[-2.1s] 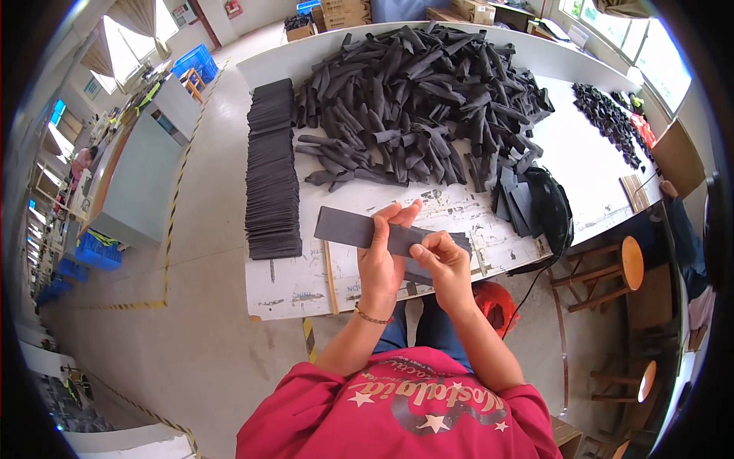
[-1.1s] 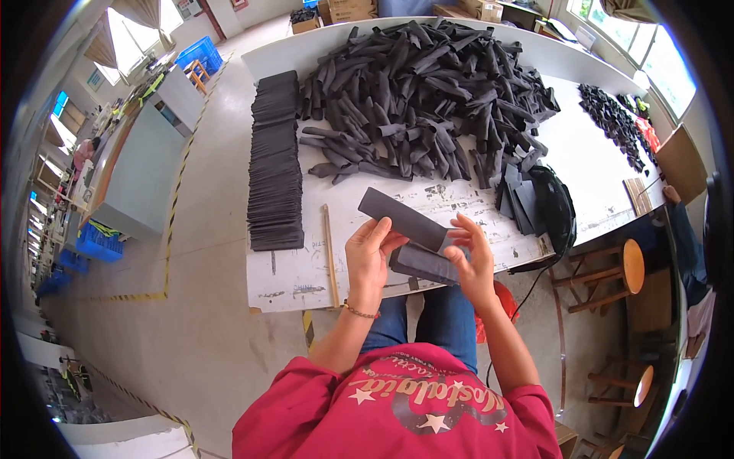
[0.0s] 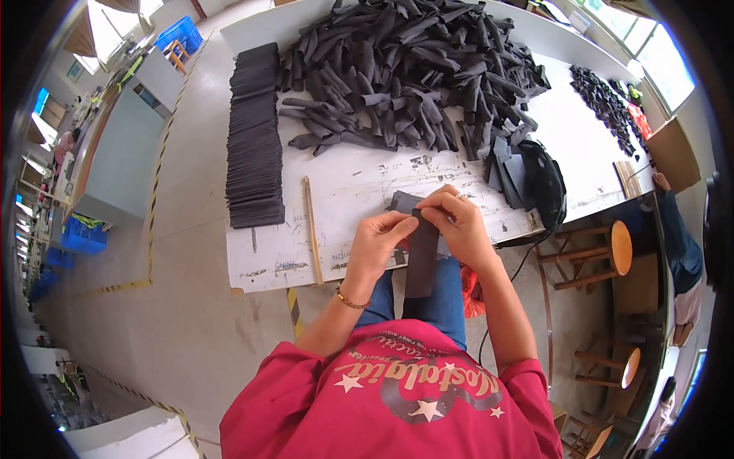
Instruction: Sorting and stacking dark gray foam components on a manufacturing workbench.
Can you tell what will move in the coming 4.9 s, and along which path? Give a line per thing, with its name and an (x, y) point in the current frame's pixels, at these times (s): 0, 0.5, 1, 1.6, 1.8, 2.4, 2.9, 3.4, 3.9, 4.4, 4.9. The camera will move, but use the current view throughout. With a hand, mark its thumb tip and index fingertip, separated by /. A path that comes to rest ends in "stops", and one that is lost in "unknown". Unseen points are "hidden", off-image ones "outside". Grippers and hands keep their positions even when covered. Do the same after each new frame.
flat dark gray sleeved strip: (422, 252) (404, 259) (401, 254) (407, 224) (399, 237) (387, 242) (383, 240) (364, 235) (416, 220) (424, 216) (424, 216)
left hand: (414, 220)/(417, 221) (412, 220)/(416, 221) (416, 218)/(420, 224) (372, 221)/(376, 214) (376, 222)/(380, 216) (384, 215)/(390, 216) (370, 206)/(377, 209) (326, 197)/(338, 199) (380, 197)/(377, 187) (340, 159)/(341, 161) (320, 132)/(301, 135)
right hand: (427, 213)/(422, 207) (424, 224)/(420, 218) (427, 219)/(421, 214) (449, 206)/(445, 209) (425, 218)/(427, 207) (398, 232)/(400, 235) (397, 229)/(397, 227) (401, 241)/(402, 245) (445, 223)/(443, 218) (468, 219)/(473, 210) (513, 183)/(518, 183)

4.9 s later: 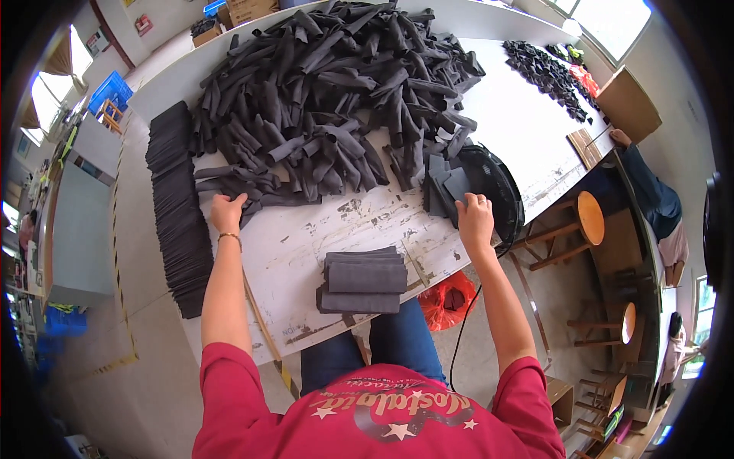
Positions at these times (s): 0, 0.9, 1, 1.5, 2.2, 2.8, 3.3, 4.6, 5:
dark gray fabric sleeve: (227, 193) (263, 232) (267, 232) (288, 246) (296, 254) (303, 257) (295, 257) (277, 268) (261, 272)
flat black insert strip: (456, 187) (446, 180) (444, 181) (373, 276) (367, 285) (385, 280) (387, 277) (332, 283) (331, 284)
left hand: (244, 192)/(226, 199) (260, 232)/(271, 226) (261, 233)/(274, 225) (289, 243)/(297, 237) (296, 248)/(305, 243) (305, 252)/(314, 248) (307, 256)/(308, 248) (308, 258)/(325, 249) (290, 261)/(307, 254)
right hand: (460, 202)/(466, 199) (451, 200)/(460, 195) (444, 204)/(453, 200) (369, 294)/(375, 265) (366, 304)/(367, 271) (370, 286)/(368, 276) (371, 283)/(365, 270) (337, 294)/(336, 280) (351, 302)/(352, 296)

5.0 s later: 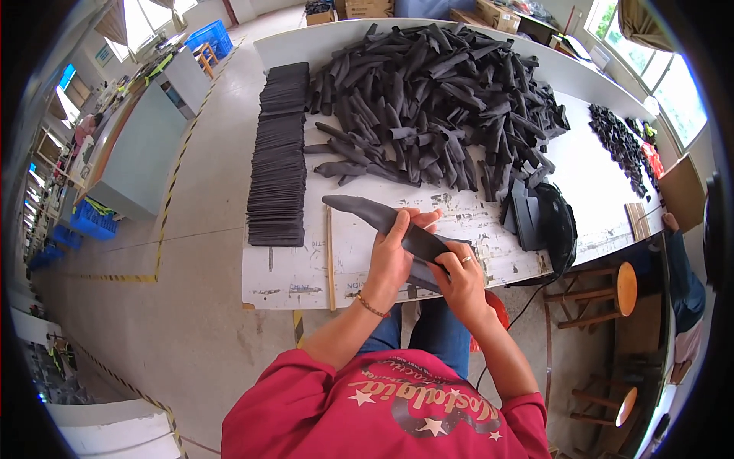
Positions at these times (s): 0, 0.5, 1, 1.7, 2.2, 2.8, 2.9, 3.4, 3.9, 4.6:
dark gray fabric sleeve: (369, 213) (385, 224) (381, 226) (390, 230) (390, 231) (394, 231) (399, 234) (421, 229) (435, 240) (437, 259)
left hand: (401, 212)/(416, 211) (413, 224)/(430, 223) (391, 208)/(407, 200) (403, 220)/(420, 210) (399, 218)/(418, 208) (397, 217)/(416, 206) (391, 214)/(411, 203) (398, 220)/(402, 223) (398, 223)/(404, 224) (333, 160)/(327, 164)
right hand: (434, 267)/(441, 258) (426, 260)/(431, 258) (442, 269)/(447, 261) (435, 262)/(441, 257) (431, 262)/(437, 255) (437, 245)/(433, 247) (440, 250)/(440, 249) (457, 253)/(461, 238) (465, 245)/(463, 246) (518, 240)/(519, 239)

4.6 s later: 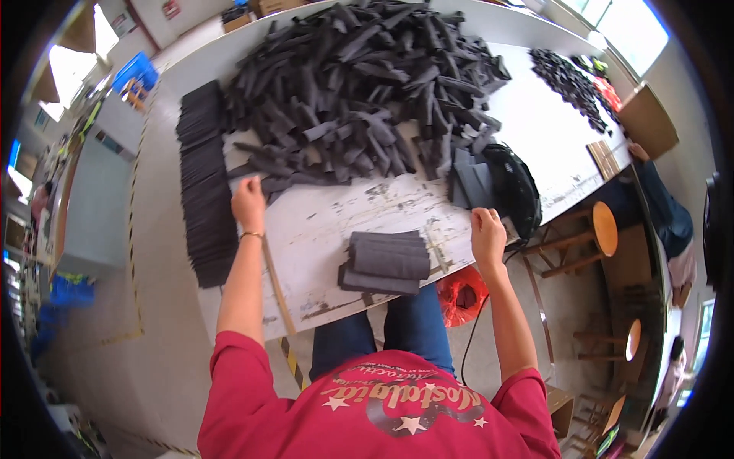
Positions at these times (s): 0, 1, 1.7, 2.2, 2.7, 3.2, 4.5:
dark gray fabric sleeve: (273, 184) (286, 212) (324, 220) (335, 225) (327, 232) (333, 239) (303, 242)
flat black insert strip: (482, 184) (483, 178) (395, 249) (406, 257) (407, 255) (396, 259) (372, 271)
left hand: (259, 178)/(255, 183) (280, 212)/(282, 208) (327, 220)/(326, 213) (340, 227)/(336, 215) (349, 236)/(334, 216) (365, 243)/(344, 220) (337, 230)/(353, 233)
right hand: (473, 216)/(475, 214) (485, 183)/(492, 177) (398, 267)/(407, 247) (395, 263)/(393, 247) (394, 255)/(393, 242) (387, 262)/(385, 243) (386, 290)/(391, 284)

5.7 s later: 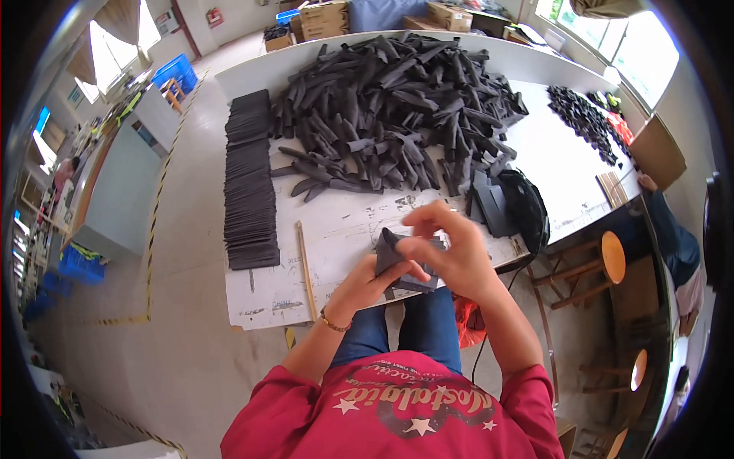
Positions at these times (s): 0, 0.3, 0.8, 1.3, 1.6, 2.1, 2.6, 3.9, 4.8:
dark gray fabric sleeve: (390, 252) (395, 258) (402, 259) (333, 234) (345, 237) (344, 239) (344, 242) (345, 243) (351, 233)
flat black insert strip: (404, 287) (395, 297) (399, 304) (387, 267) (386, 260) (384, 256) (383, 257) hidden hidden
left hand: (406, 260)/(419, 266) (411, 275)/(426, 277) (416, 278)/(432, 276) (349, 227)/(364, 216) (360, 232)/(376, 222) (362, 236)/(381, 226) (364, 239)/(382, 229) (349, 233)/(371, 223) (336, 227)/(352, 216)
right hand: (410, 239)/(415, 233) (410, 241)/(408, 240) (417, 217)/(415, 195) (394, 287)/(400, 274) (395, 278)/(397, 270) (396, 271)/(394, 265) (393, 270)/(392, 264) (387, 253)/(387, 252) (390, 256)/(391, 244)

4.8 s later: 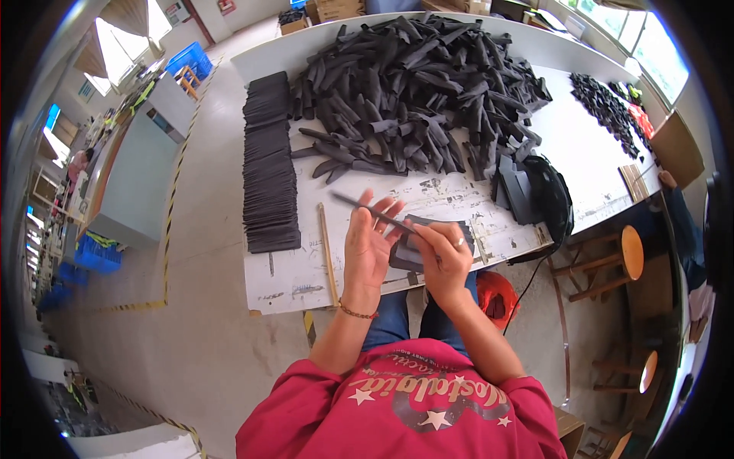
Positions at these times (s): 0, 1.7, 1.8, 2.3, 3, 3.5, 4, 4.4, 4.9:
dark gray fabric sleeve: (375, 215) (392, 210) (392, 211) (433, 213) (439, 237) stops
dark gray fabric sleeve: (327, 166) (327, 166) (327, 166) (327, 166) (327, 166) (313, 160) (337, 168) (357, 206) (365, 211)
left hand: (359, 209)/(375, 197) (413, 241)/(416, 246) (414, 243)/(417, 247) (369, 227)/(374, 229) (333, 165)/(333, 171) (323, 158)/(320, 160) (337, 173)/(341, 172) (351, 194)/(347, 189) (358, 202)/(361, 198)
right hand: (415, 239)/(417, 227) (425, 234)/(420, 236) (426, 233)/(421, 233) (464, 225)/(460, 226) (489, 236)/(493, 227) (518, 195)/(528, 193) (526, 199)/(529, 197) (523, 199)/(525, 198) (529, 189)/(532, 188)

